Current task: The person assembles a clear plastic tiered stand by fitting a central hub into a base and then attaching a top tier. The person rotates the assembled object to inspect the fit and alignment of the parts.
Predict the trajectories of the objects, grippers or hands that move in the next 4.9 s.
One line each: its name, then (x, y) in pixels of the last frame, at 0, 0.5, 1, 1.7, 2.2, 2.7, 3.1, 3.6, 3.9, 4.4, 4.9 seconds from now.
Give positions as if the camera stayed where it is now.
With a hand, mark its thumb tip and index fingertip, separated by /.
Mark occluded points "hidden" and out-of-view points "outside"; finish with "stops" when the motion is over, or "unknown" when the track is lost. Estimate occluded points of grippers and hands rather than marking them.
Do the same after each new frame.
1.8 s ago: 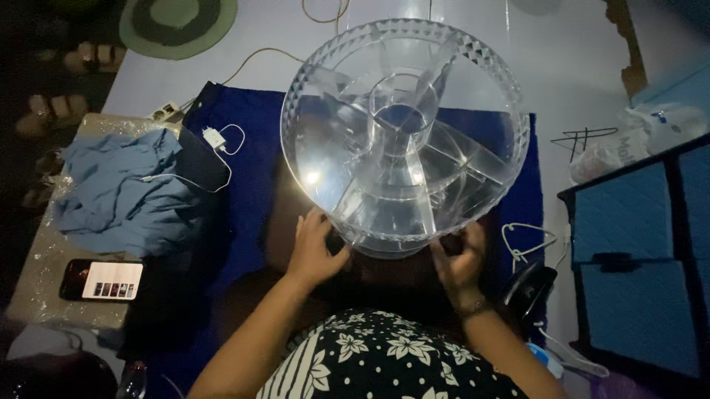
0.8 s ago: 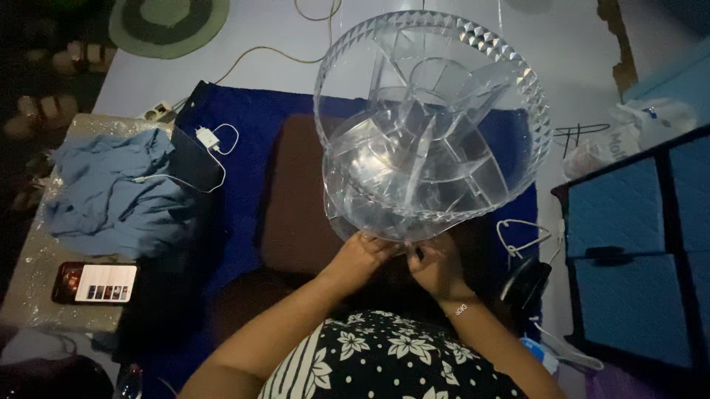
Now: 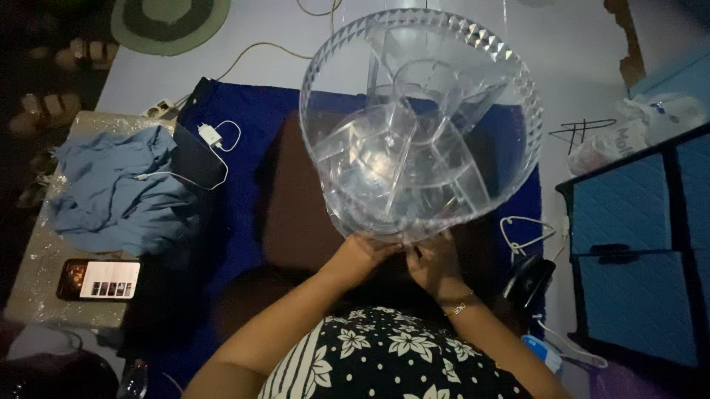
left hand: (384, 251)/(401, 241) (387, 255)/(395, 242) (350, 259)/(370, 250) (344, 257)/(344, 241) (376, 249)/(387, 232) (367, 251)/(384, 227) (349, 244)/(355, 233) (368, 282)/(374, 264) (370, 254)/(393, 239) (371, 259)/(385, 242) (354, 237)/(331, 197)
right hand: (410, 246)/(403, 232) (407, 248)/(411, 229) (406, 247)/(411, 237) (419, 242)/(429, 225) (409, 243)/(411, 231) (409, 250)/(414, 232) (449, 224)/(462, 210) (432, 234)/(435, 223) (426, 234)/(431, 221) (423, 240)/(431, 225) (454, 242)/(472, 246)

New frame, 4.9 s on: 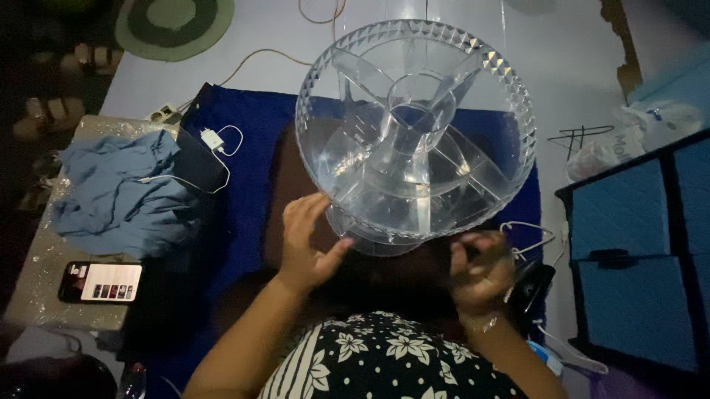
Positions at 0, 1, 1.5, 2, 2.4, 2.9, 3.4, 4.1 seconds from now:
left hand: (352, 240)/(329, 200) (342, 219)/(345, 219) (302, 201)/(276, 176) (394, 257)/(385, 215) (377, 242)/(380, 224) (346, 228)/(346, 217) (355, 249)/(328, 179) (346, 245)/(297, 180)
right hand: (453, 243)/(470, 247) (401, 248)/(389, 222) (460, 236)/(451, 226) (434, 240)/(429, 216) (431, 232)/(424, 213) (423, 246)/(431, 225) (410, 252)/(446, 217) (409, 269)/(434, 232)

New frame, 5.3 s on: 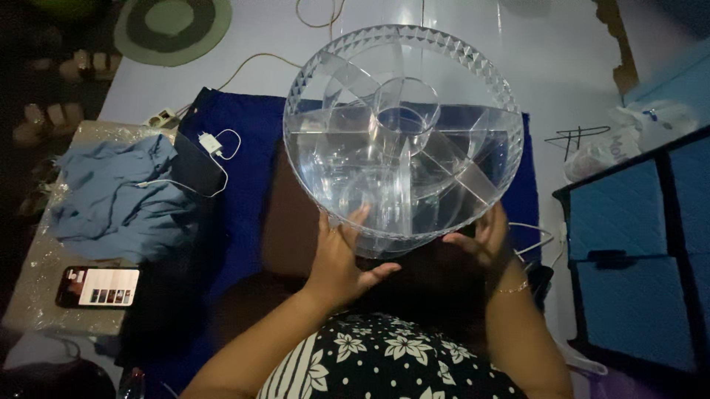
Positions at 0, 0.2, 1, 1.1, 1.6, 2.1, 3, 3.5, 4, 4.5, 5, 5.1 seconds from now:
left hand: (397, 272)/(365, 204) (386, 268)/(362, 209) (341, 244)/(338, 210) (341, 244)/(337, 210) (323, 223)/(307, 178) (348, 254)/(309, 189) (347, 240)/(340, 210) (323, 231)/(300, 181) (310, 175)/(302, 148) (318, 160)/(321, 139) (280, 132)/(282, 111) (260, 114)/(285, 95)
right hand: (444, 241)/(472, 178) (441, 242)/(463, 190) (410, 251)/(435, 218) (410, 250)/(434, 219) (387, 265)/(412, 232) (396, 258)/(418, 236) (402, 248)/(450, 207) (498, 209)/(498, 192) (481, 187)/(475, 162) (470, 177)/(453, 148) (487, 233)/(507, 176) (430, 261)/(510, 221)

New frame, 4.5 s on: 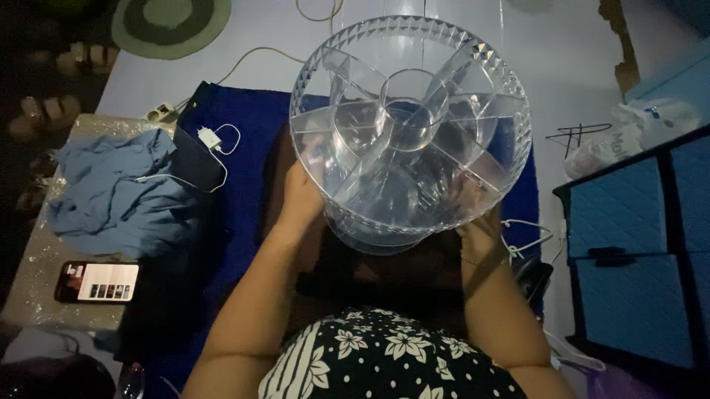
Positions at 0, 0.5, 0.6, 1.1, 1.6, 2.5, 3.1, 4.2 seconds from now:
left hand: (319, 159)/(322, 138) (281, 130)/(283, 109) (261, 113)/(286, 94) (292, 99)/(326, 96) (283, 107)/(318, 103) (338, 178)/(275, 67) (413, 181)/(363, 80) (388, 168)/(357, 71)
right hand: (472, 178)/(456, 149) (489, 235)/(510, 178) (432, 263)/(512, 223) (399, 259)/(407, 220) (443, 220)/(469, 180) (498, 189)/(536, 75) (416, 174)/(446, 85) (440, 176)/(459, 113)

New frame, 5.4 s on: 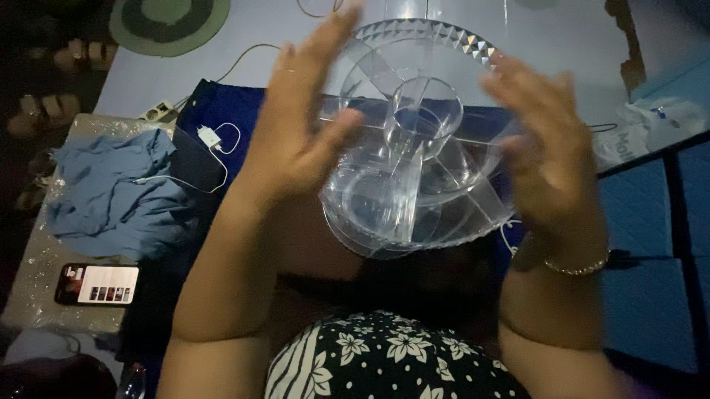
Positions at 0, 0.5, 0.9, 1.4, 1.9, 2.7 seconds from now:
clear plastic tiered stand: (413, 144) (413, 143) (407, 145) (418, 144) (418, 143) (427, 146)
left hand: (364, 126)/(347, 30) (313, 191)/(311, 174) (335, 184)/(333, 174) (337, 187)/(328, 182) (337, 189)/(335, 176) (391, 184)/(364, 87)
right hand: (511, 141)/(492, 88) (487, 182)/(469, 169) (447, 191)/(432, 179) (451, 190)/(438, 175) (454, 190)/(442, 171) (492, 178)/(494, 113)

